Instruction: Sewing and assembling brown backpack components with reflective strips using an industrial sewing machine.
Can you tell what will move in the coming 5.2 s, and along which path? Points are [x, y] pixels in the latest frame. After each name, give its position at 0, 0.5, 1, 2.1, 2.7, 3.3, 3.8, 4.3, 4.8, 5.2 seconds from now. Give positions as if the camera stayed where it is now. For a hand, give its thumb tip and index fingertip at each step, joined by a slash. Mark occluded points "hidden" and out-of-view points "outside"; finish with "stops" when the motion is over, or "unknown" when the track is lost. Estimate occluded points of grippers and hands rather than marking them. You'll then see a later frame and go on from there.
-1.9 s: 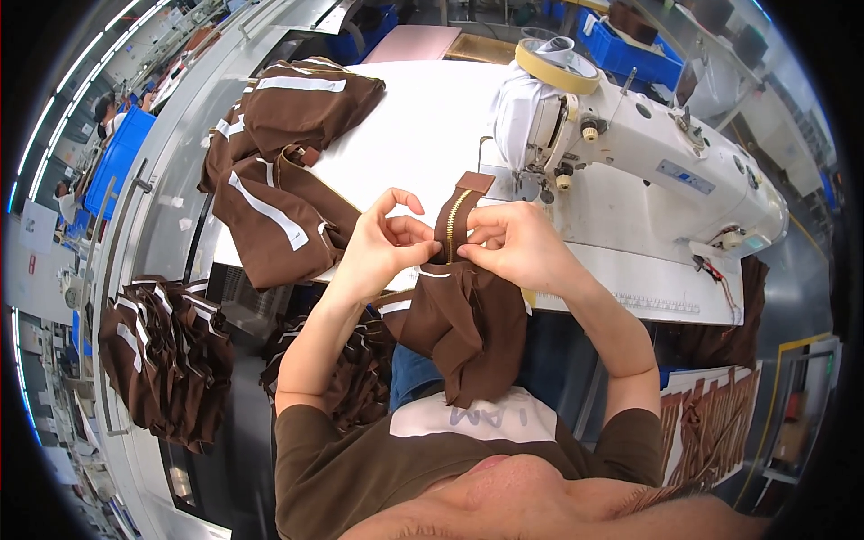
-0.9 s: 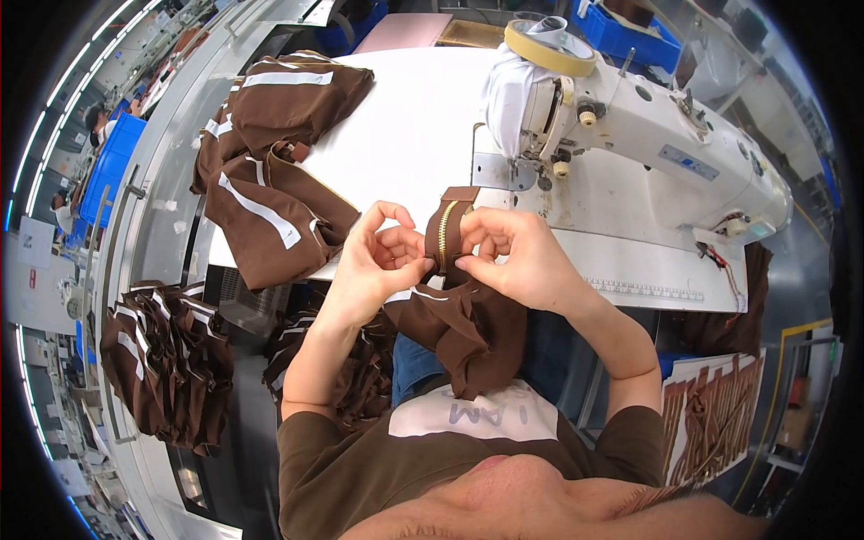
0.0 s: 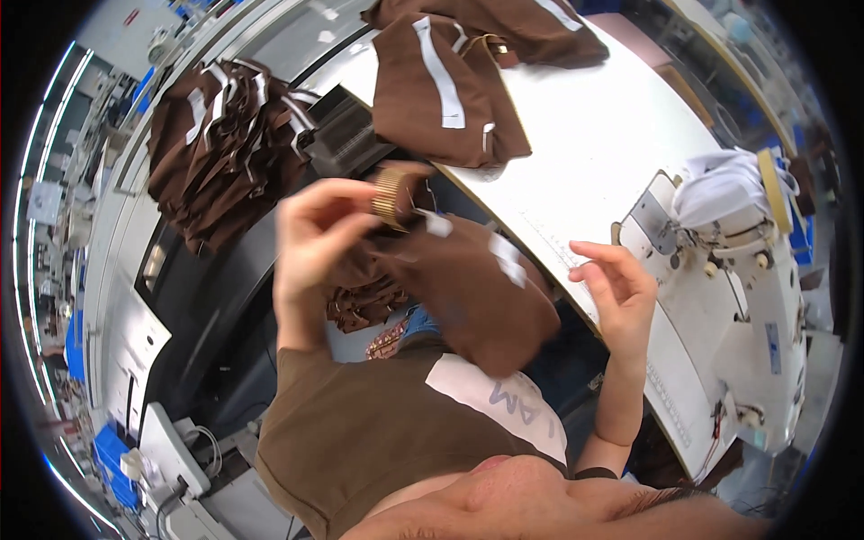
brown zippered pouch with white strips: [466, 283] [359, 243] [398, 249] stops
brown zippered pouch with white strips: [445, 94] [445, 94] [447, 88] [592, 300] [601, 321] [547, 252] [547, 165] [616, 170] [623, 188] [639, 240]
left hand: [372, 225]/[374, 196] [361, 255]/[360, 222] [448, 166]/[471, 147] [566, 189]/[583, 191] [587, 213]/[603, 216] [633, 132]/[621, 113] outside unknown
right hand: [584, 267]/[579, 250] [593, 255]/[586, 244] [572, 226]/[565, 221] [681, 275]/[686, 269] [607, 242]/[610, 238] [579, 178]/[616, 172] [623, 81]/[623, 69] [693, 26]/[703, 9] [710, 89]/[720, 75] [673, 194]/[687, 174]

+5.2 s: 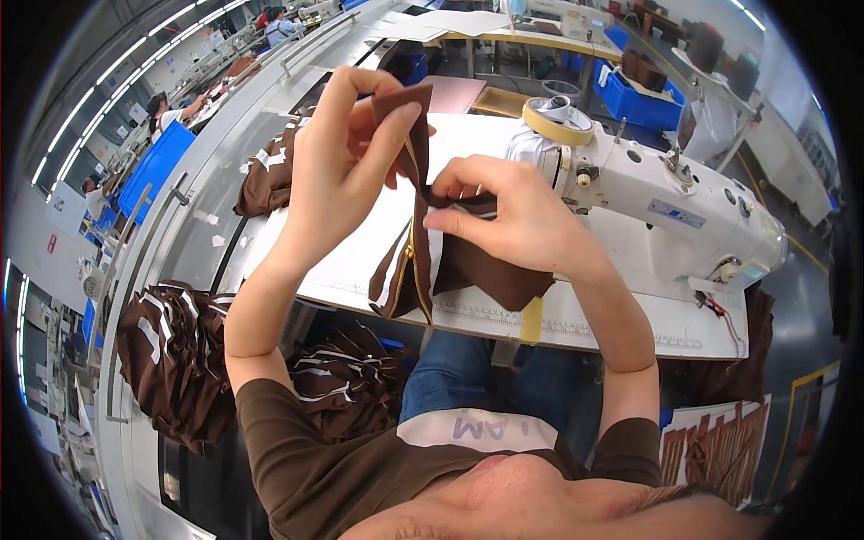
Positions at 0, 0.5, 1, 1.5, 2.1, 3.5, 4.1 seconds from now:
brown zippered pouch with white strips: [459, 263] [482, 276] [514, 257] [525, 265] [548, 249] [500, 296] [488, 284]
left hand: [410, 111]/[396, 100] [410, 267]/[379, 190] [396, 303]/[393, 282] [385, 293]/[384, 282] [377, 306]/[383, 287] [387, 293]/[394, 283] [391, 305]/[385, 296]
right hand: [434, 222]/[445, 197] [430, 290]/[442, 282] [423, 298]/[436, 287] [418, 298]/[415, 267] [411, 308]/[410, 287] [400, 240]/[411, 218] [457, 188]/[458, 169]

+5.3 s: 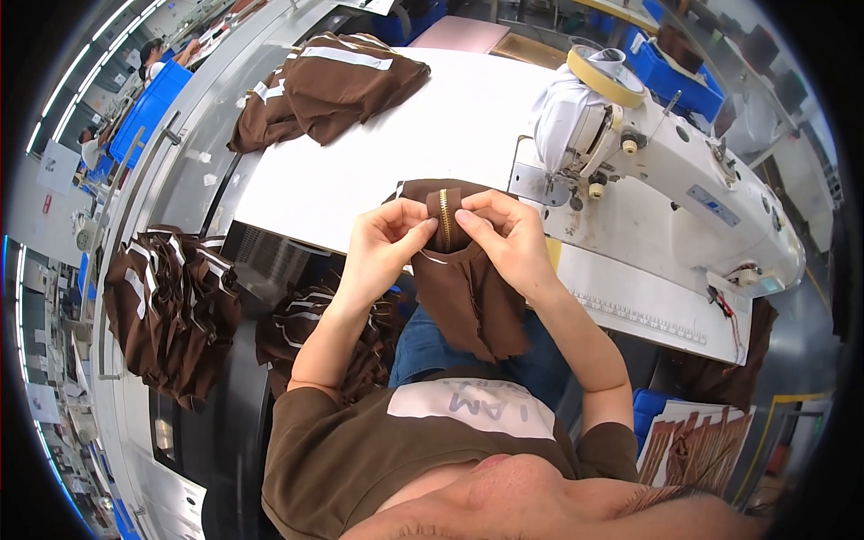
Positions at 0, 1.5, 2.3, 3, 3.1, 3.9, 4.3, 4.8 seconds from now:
brown zippered pouch with white strips: [462, 283] [306, 349] [295, 358] stops
brown zippered pouch with white strips: [351, 81] [351, 81] [335, 77] [478, 243] [479, 246] [456, 274] [394, 270] [406, 275]
left hand: [431, 221]/[436, 218] [309, 378]/[305, 379] [362, 93]/[359, 87] [396, 189]/[393, 171] [392, 199]/[391, 181] [343, 252]/[342, 240] [324, 204]/[328, 186] [327, 120]/[332, 104]
right hand: [459, 216]/[455, 214] [256, 496]/[224, 501] [422, 245]/[425, 230] [522, 269]/[515, 256] [523, 268]/[519, 259] [363, 253]/[361, 242] [345, 198]/[349, 192] [363, 134]/[357, 131]

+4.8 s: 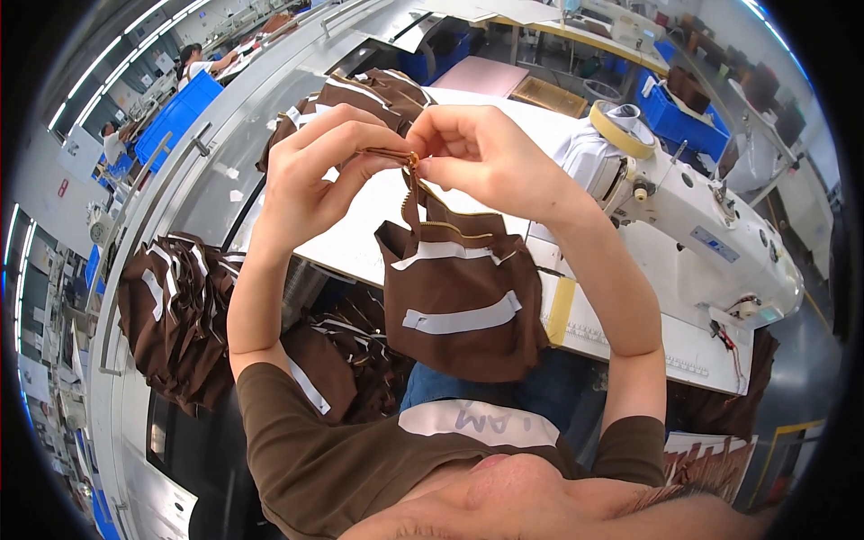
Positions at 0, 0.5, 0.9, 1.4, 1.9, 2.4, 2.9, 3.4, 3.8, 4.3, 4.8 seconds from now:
brown zippered pouch with white strips: [462, 297] [461, 293] [456, 308] [433, 274] [404, 262] [447, 278] [472, 296] [463, 293] [471, 301] [484, 306] [501, 310]
left hand: [389, 157]/[396, 144] [403, 104]/[418, 89] [420, 87]/[435, 80] [357, 68]/[361, 55] [385, 22]/[384, 8] [419, 138]/[377, 74] [450, 185]/[451, 175] [441, 226]/[421, 197] [447, 240]/[429, 218] [441, 241]/[428, 217] [455, 273]/[457, 259]
right hand: [419, 174]/[411, 170] [439, 127]/[435, 122] [481, 176]/[484, 169] [472, 173]/[473, 173] [417, 129]/[415, 110] [441, 159]/[443, 157] [458, 170]/[456, 165] [473, 221]/[471, 218] [477, 243]/[479, 240] [476, 235]/[474, 234] [479, 249]/[474, 243]

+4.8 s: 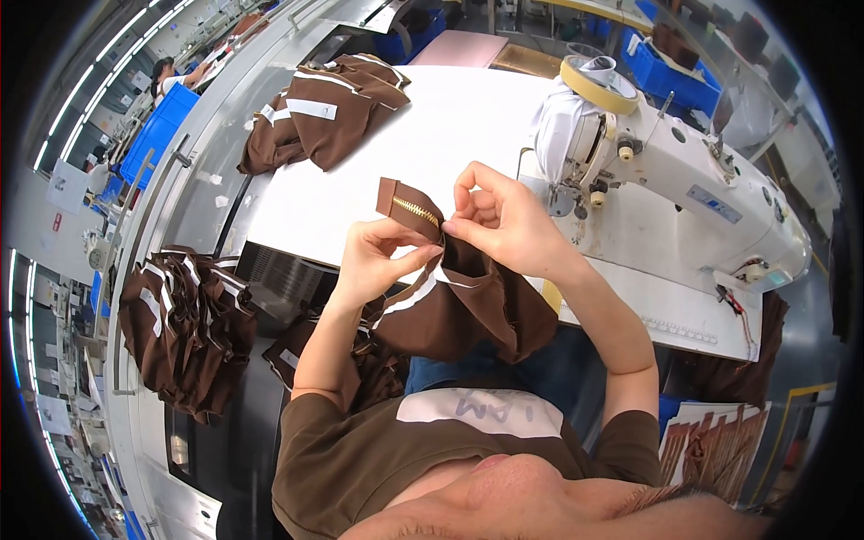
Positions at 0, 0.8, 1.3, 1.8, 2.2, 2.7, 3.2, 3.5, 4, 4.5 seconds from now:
brown zippered pouch with white strips: [466, 300] [463, 312] [467, 311] [469, 312] [472, 311] [472, 313] [485, 322] stops
left hand: [434, 256]/[434, 241] [429, 275]/[429, 265] [431, 283]/[428, 268] [428, 288]/[429, 268] [440, 256]/[450, 233] [444, 265]/[444, 265] [442, 276]/[444, 273] [441, 271]/[446, 270] [444, 275]/[446, 271] [420, 267]/[427, 262]
right hand: [455, 229]/[449, 223] [468, 288]/[484, 287] [467, 288]/[472, 274] [469, 294]/[470, 285] [466, 289]/[470, 279] [475, 289]/[477, 283] [491, 244]/[488, 238] [497, 256]/[504, 243] [502, 266]/[495, 252] [471, 235]/[472, 210]

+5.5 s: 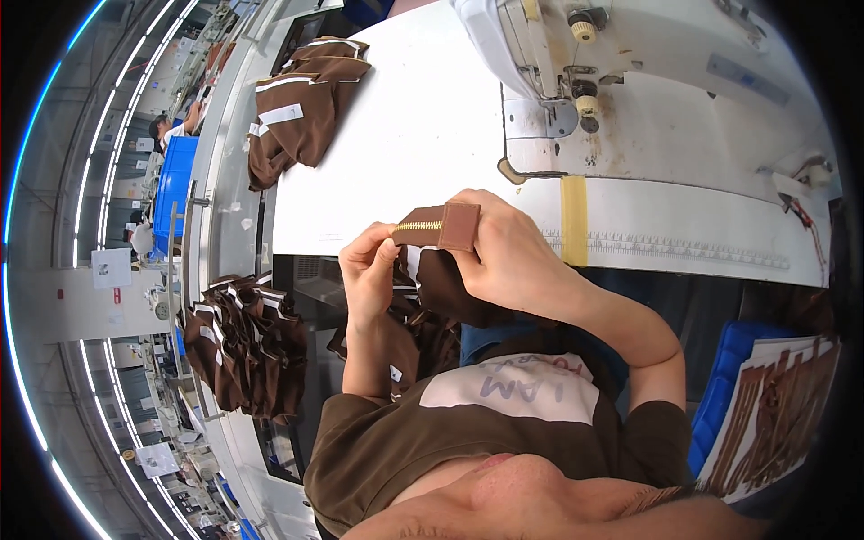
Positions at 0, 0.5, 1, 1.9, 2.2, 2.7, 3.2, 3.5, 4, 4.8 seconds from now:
brown zippered pouch with white strips: [459, 279] [460, 284] [463, 285] [463, 287] [458, 290] [452, 291] [453, 291] [468, 277] [454, 264] [396, 207]
left hand: [394, 240]/[402, 226] [397, 236]/[405, 222] [401, 232]/[412, 218] [409, 199]/[415, 206] [408, 206]/[415, 210] [419, 214]/[424, 223] [420, 215]/[428, 220] [438, 213]/[436, 184] [410, 230]/[413, 217] [399, 111]/[407, 107]
right hand: [452, 236]/[450, 224] [435, 249]/[435, 223] [437, 243]/[442, 221] [436, 246]/[460, 227] [447, 230]/[453, 219] [464, 230]/[453, 233] [466, 225]/[451, 210] [468, 188]/[451, 117] [479, 208]/[471, 192] [504, 196]/[510, 189]

